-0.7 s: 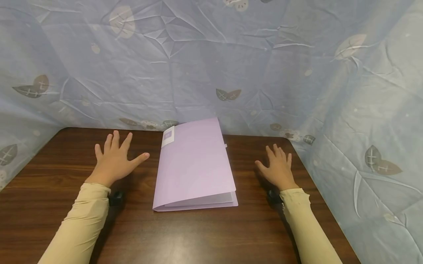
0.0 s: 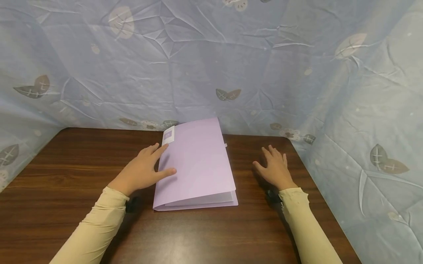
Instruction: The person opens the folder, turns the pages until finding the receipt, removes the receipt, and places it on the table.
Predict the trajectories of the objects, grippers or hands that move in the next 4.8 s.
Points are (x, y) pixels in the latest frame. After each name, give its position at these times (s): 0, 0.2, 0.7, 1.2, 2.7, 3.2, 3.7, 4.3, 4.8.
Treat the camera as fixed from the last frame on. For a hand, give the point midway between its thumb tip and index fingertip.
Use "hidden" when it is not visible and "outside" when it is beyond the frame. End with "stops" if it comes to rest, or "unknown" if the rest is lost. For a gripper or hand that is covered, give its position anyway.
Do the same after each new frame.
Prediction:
lilac folder: (196, 167) (196, 167) (196, 167) (196, 168) (209, 174) stops
left hand: (171, 157) (176, 163) (181, 170) (182, 174) (206, 193) (216, 203) (217, 201) (218, 198) (218, 194)
right hand: (258, 155) (256, 155) (250, 157) (248, 157) (231, 172) (232, 172) (233, 171) (237, 167) (236, 168)

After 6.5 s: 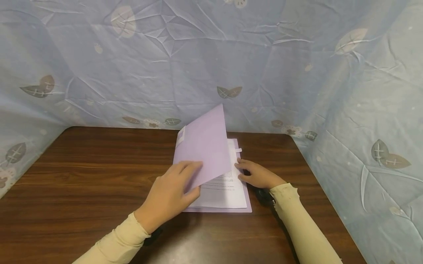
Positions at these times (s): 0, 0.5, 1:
lilac folder: (207, 165) (200, 165) (192, 164)
left hand: (200, 174) (192, 166) (173, 157)

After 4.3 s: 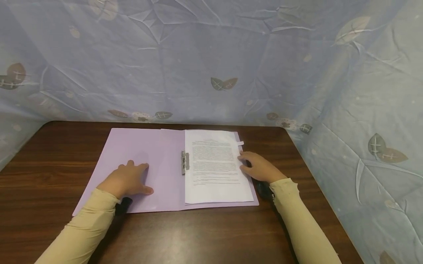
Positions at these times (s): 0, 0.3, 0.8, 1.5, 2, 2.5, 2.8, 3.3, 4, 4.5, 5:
lilac folder: (174, 169) (176, 170) (176, 170) (177, 171) (177, 170) (177, 170) (177, 170) (177, 170) (177, 170) (177, 171) (183, 169)
white printed page: (215, 166) (216, 166) (218, 167) (218, 167) (218, 167) (218, 167) (218, 166) (218, 166) (218, 164) (218, 165) (224, 164)

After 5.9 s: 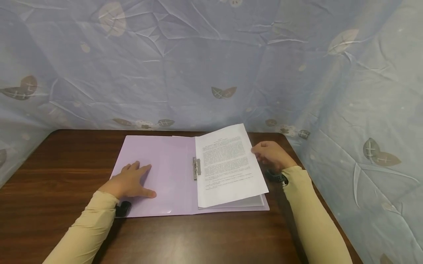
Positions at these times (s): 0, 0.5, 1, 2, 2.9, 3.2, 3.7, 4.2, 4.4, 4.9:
white printed page: (227, 166) (227, 165) (226, 164) (215, 158) (219, 164) (211, 166) (188, 164) (178, 167) (177, 166) (174, 166)
right hand: (252, 152) (252, 151) (250, 149) (229, 134) (223, 146) (207, 147) (179, 147) (164, 151) (163, 153) (180, 158)

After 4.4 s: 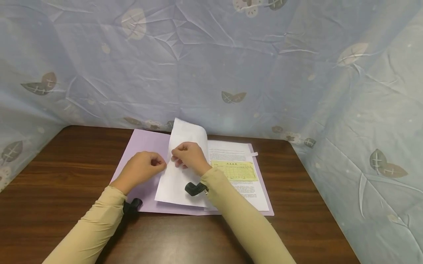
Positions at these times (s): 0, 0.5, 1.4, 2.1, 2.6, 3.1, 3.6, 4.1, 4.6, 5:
white printed page: (185, 166) (183, 166) (180, 169) (179, 170) (180, 172) stops
yellow receipt: (234, 171) (234, 171) (234, 171) (234, 171) (248, 167) (251, 168) (251, 168) (251, 170) (251, 170) (244, 170)
left hand: (164, 166) (158, 164) (154, 167) (150, 173) (151, 178) (164, 175) (166, 180) stops
right hand: (172, 153) (189, 158) (237, 166) (239, 174) (239, 173) (239, 174) (238, 174) (238, 172) (243, 162) (248, 164)

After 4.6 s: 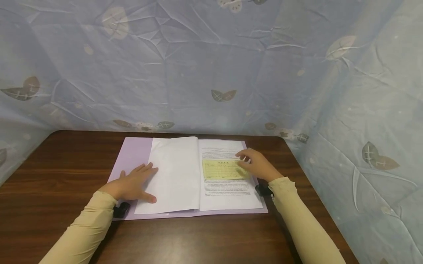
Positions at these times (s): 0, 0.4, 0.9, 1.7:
yellow receipt: (225, 169) (225, 169) (226, 169) (264, 165)
right hand: (236, 161) (242, 163) (244, 162) (278, 156)

